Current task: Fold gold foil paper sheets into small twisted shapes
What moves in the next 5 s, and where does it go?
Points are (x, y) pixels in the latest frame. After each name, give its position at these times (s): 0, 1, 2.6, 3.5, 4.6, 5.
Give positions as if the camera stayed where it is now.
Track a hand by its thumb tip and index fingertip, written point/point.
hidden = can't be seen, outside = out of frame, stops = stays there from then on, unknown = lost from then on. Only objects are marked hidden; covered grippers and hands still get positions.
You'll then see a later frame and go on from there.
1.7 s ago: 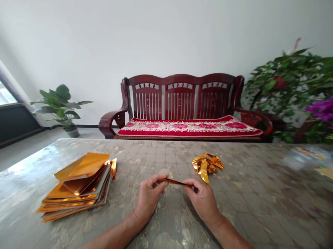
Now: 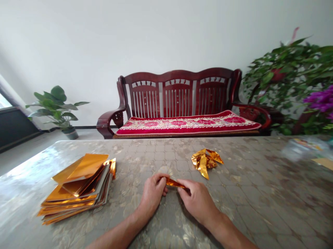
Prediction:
folded gold foil piece: (175, 183) (174, 185) (176, 175) (177, 178) (175, 182) (175, 184)
left hand: (165, 179)/(170, 178) (169, 182)/(172, 189) (166, 168)/(171, 172) (168, 171)/(171, 173) (169, 181)/(175, 181) (170, 181)/(174, 188)

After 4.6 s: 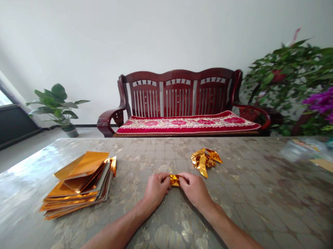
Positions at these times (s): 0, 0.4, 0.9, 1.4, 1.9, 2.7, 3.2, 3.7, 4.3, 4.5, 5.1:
folded gold foil piece: (175, 181) (175, 183) (174, 182) (174, 184) (175, 183) (173, 180) (175, 174) (174, 174) (171, 174) (172, 175) (181, 163)
left hand: (169, 179)/(175, 180) (169, 180)/(174, 186) (169, 179)/(175, 181) (168, 180)/(176, 180) (169, 178)/(173, 173) (166, 177)/(171, 176) (171, 173)/(174, 173) (169, 167)/(171, 171) (165, 175)/(162, 163) (166, 173)/(163, 163) (166, 172)/(166, 164)
right hand: (181, 177)/(174, 176) (181, 179)/(173, 178) (181, 180)/(172, 176) (181, 181)/(170, 173) (182, 180)/(174, 170) (181, 177)/(175, 172) (185, 170)/(178, 172) (186, 174)/(180, 166) (191, 186)/(175, 171) (187, 181)/(174, 176) (185, 171)/(184, 170)

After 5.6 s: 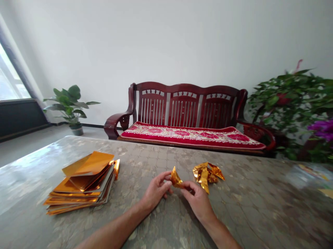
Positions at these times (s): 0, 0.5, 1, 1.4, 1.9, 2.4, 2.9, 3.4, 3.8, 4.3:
folded gold foil piece: (176, 178) (201, 167) (221, 175) (220, 175) (221, 176) (223, 178) stops
left hand: (173, 181)/(174, 173) (173, 183)/(173, 177) (173, 186)/(173, 183) (174, 187)/(174, 185) (174, 188)/(174, 186) (173, 188)/(174, 186) (174, 186)/(174, 190) (171, 190)/(175, 193) (168, 192)/(174, 193) (157, 194)/(167, 196)
right hand: (182, 188)/(179, 186) (209, 174)/(204, 172) (231, 183)/(225, 184) (229, 185)/(225, 186) (230, 185)/(223, 180) (229, 187)/(224, 176) (226, 188)/(219, 181) (213, 195)/(207, 196) (207, 204)/(204, 207) (189, 204)/(183, 207)

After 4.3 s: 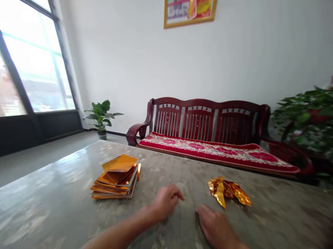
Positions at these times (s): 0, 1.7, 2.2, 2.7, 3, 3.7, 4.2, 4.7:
gold foil sheet with white back: (122, 163) hidden (135, 167) (184, 203) (185, 202) (191, 204) (188, 207) (188, 203)
right hand: (205, 215)/(199, 218) (197, 214)/(190, 212) (196, 213)/(189, 209) (200, 200)/(202, 186) (201, 198)/(195, 191) (204, 200)/(200, 199) (202, 209)/(193, 206) (201, 218)/(193, 211)

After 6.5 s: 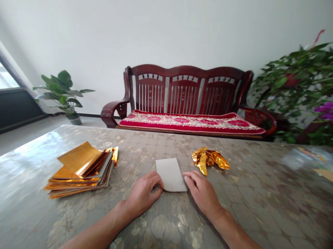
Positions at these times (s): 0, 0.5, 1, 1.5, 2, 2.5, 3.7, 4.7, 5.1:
gold foil sheet with white back: (171, 175) (171, 183) (171, 183) (167, 169) (173, 170) (171, 174) (177, 173) (174, 175) (173, 175)
left hand: (158, 188)/(161, 191) (160, 178)/(161, 172) (160, 174)/(159, 178) (159, 180)/(166, 184) (168, 189)/(173, 175) (161, 184)/(165, 185) (166, 185)/(165, 189) (166, 184)/(161, 189) (165, 186)/(161, 190)
right hand: (187, 176)/(183, 176) (180, 184)/(176, 173) (183, 181)/(183, 171) (181, 180)/(183, 161) (186, 179)/(183, 163) (183, 183)/(178, 184) (184, 183)/(183, 190) (185, 183)/(185, 188) (185, 183)/(186, 187)

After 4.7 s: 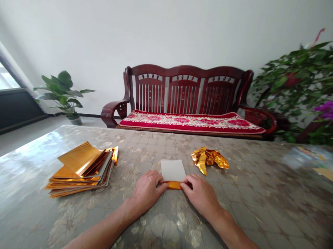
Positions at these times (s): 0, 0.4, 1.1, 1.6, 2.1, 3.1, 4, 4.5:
left hand: (166, 184)/(161, 188) (165, 185)/(161, 189) (164, 185)/(160, 188) (163, 185)/(159, 188) (162, 185)/(159, 189) (161, 185)/(158, 179) (170, 195)/(174, 189) (170, 197)/(172, 192)

